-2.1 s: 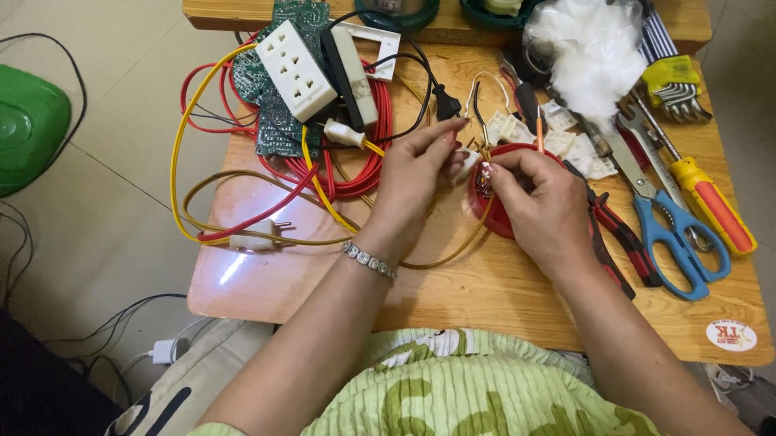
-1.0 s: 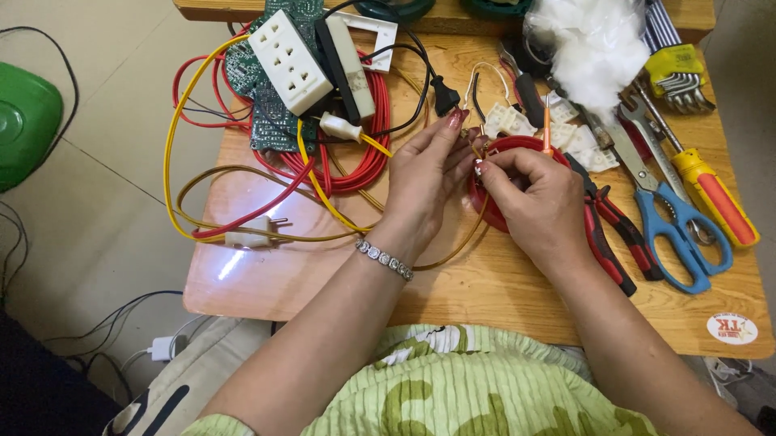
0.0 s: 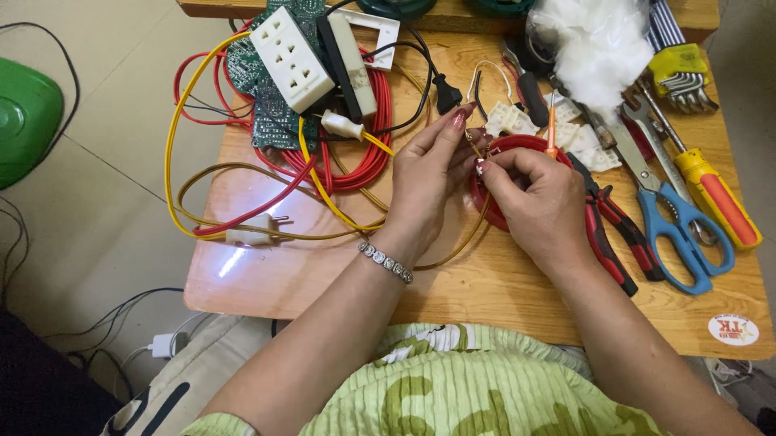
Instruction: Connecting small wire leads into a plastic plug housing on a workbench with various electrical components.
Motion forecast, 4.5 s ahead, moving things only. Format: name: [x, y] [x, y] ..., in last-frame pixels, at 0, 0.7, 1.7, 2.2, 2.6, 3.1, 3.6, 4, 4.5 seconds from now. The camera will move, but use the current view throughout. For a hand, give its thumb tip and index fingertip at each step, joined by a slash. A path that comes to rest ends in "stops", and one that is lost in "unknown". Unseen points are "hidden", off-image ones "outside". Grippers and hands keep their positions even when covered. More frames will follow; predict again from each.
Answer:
left hand: [461, 116]/[467, 107] [458, 122]/[471, 109] [472, 114]/[471, 126] [484, 126]/[481, 127] [490, 129]/[489, 134] [493, 124]/[492, 123] [495, 128]/[488, 127] stops
right hand: [486, 165]/[482, 167] [485, 168]/[481, 171] [485, 166]/[487, 172] [510, 137]/[501, 143] [497, 145]/[498, 138] [496, 148]/[497, 138] [492, 152]/[493, 146] [497, 154]/[495, 148] [493, 161]/[499, 147]

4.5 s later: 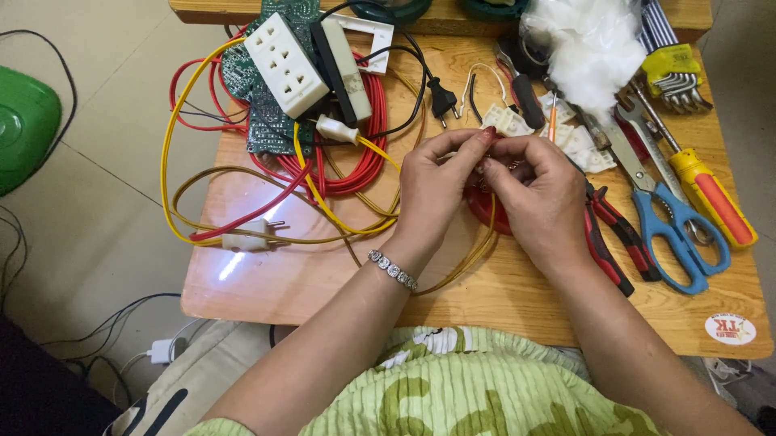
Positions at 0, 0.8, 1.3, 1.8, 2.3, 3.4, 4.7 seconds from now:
brass plug pin: hidden hidden hidden [515, 195] [510, 185] [494, 150] hidden
left hand: [488, 135]/[485, 134] [490, 132]/[487, 133] [488, 133]/[486, 129] [460, 126]/[466, 125] [462, 135]/[463, 127] [458, 123]/[461, 122] [481, 111]/[477, 107]
right hand: [487, 164]/[493, 150] [491, 156]/[493, 147] [495, 153]/[495, 145] [531, 137]/[521, 121] [515, 183]/[522, 208] [520, 138]/[513, 141] [482, 150]/[482, 135]

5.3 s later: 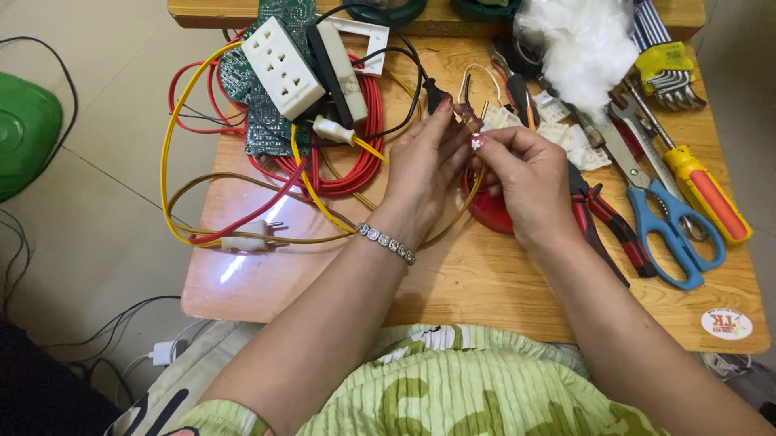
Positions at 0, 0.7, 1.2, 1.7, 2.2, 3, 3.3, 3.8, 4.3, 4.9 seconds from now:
left hand: [453, 98]/[460, 109] [449, 101]/[461, 108] [447, 105]/[459, 108] [452, 105]/[457, 107] [462, 106]/[462, 111] [457, 105]/[457, 112] [452, 118]/[444, 95] [471, 112]/[472, 105] [469, 114]/[465, 124] [460, 117]/[457, 114]

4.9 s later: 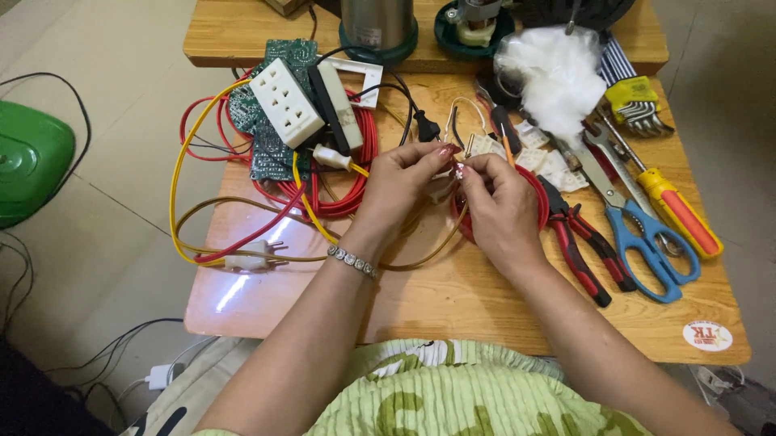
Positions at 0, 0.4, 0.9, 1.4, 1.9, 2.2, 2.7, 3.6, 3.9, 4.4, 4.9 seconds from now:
brass plug pin: [469, 147] [473, 146] [475, 149] [485, 145] [471, 146] [475, 150] [483, 150] [476, 153] stops
left hand: [449, 148]/[447, 145] [454, 151]/[452, 152] [455, 156]/[453, 159] [458, 164]/[457, 170] [461, 149]/[465, 157] [450, 160]/[446, 165] [452, 166]/[446, 170] [436, 159]/[441, 147] [442, 157]/[432, 138] [438, 148]/[431, 134] [433, 140]/[429, 133]
right hand: [464, 169]/[457, 168] [466, 174]/[464, 173] [465, 182]/[472, 178] [471, 183]/[474, 178] [475, 175]/[460, 188] [461, 184]/[455, 189] [462, 188]/[467, 189] [472, 182]/[470, 182] [466, 177]/[469, 171] [471, 176]/[466, 168] [473, 178]/[474, 168]

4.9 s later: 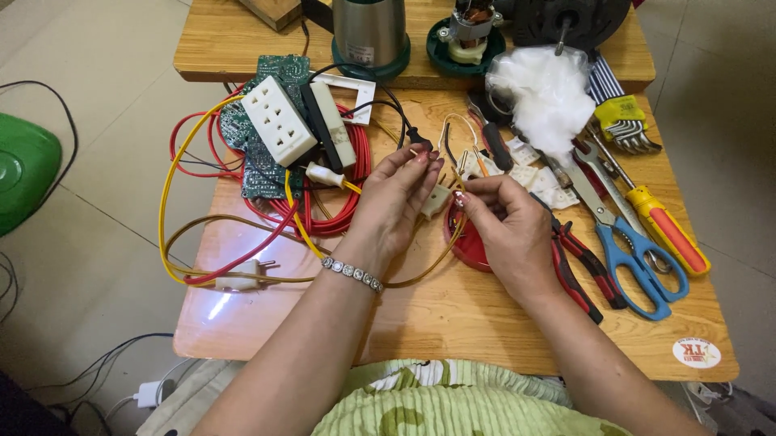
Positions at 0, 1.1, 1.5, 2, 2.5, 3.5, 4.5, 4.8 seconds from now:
brass plug pin: [418, 154] [435, 165] [437, 168] [439, 171] [444, 173] [448, 177] stops
left hand: [425, 155]/[421, 146] [427, 155]/[433, 153] [430, 156]/[436, 156] [432, 156]/[436, 156] [439, 156]/[439, 156] [440, 165]/[447, 162] [446, 154]/[445, 154] [444, 159]/[445, 162]

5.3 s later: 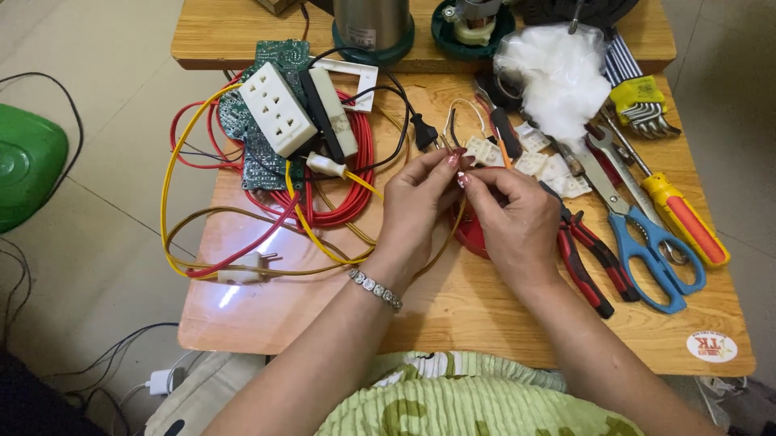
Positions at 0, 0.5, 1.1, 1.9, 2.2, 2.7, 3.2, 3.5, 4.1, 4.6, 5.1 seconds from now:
small orange tester screwdriver: [506, 157] [514, 180] [510, 171] [497, 175] [496, 173] [495, 183] [494, 186] [494, 184] [487, 182] stops
brass plug pin: [446, 144] [438, 127] [438, 129] hidden hidden hidden hidden hidden hidden hidden hidden
brass plug pin: [458, 150] [449, 128] [447, 128] [448, 135] [448, 134] [444, 150] stops
left hand: [458, 155]/[457, 149] [439, 143]/[438, 139] [432, 142]/[441, 140] [440, 147]/[445, 145] [439, 148]/[444, 145] [436, 159]/[441, 157] [438, 162]/[444, 158] stops
right hand: [466, 175]/[463, 177] [503, 197]/[527, 173] [515, 192]/[511, 170] [511, 187]/[506, 165] [510, 189]/[505, 165] [508, 199]/[504, 172] [504, 199]/[513, 179] [503, 198]/[512, 190] [509, 192]/[501, 186] stops

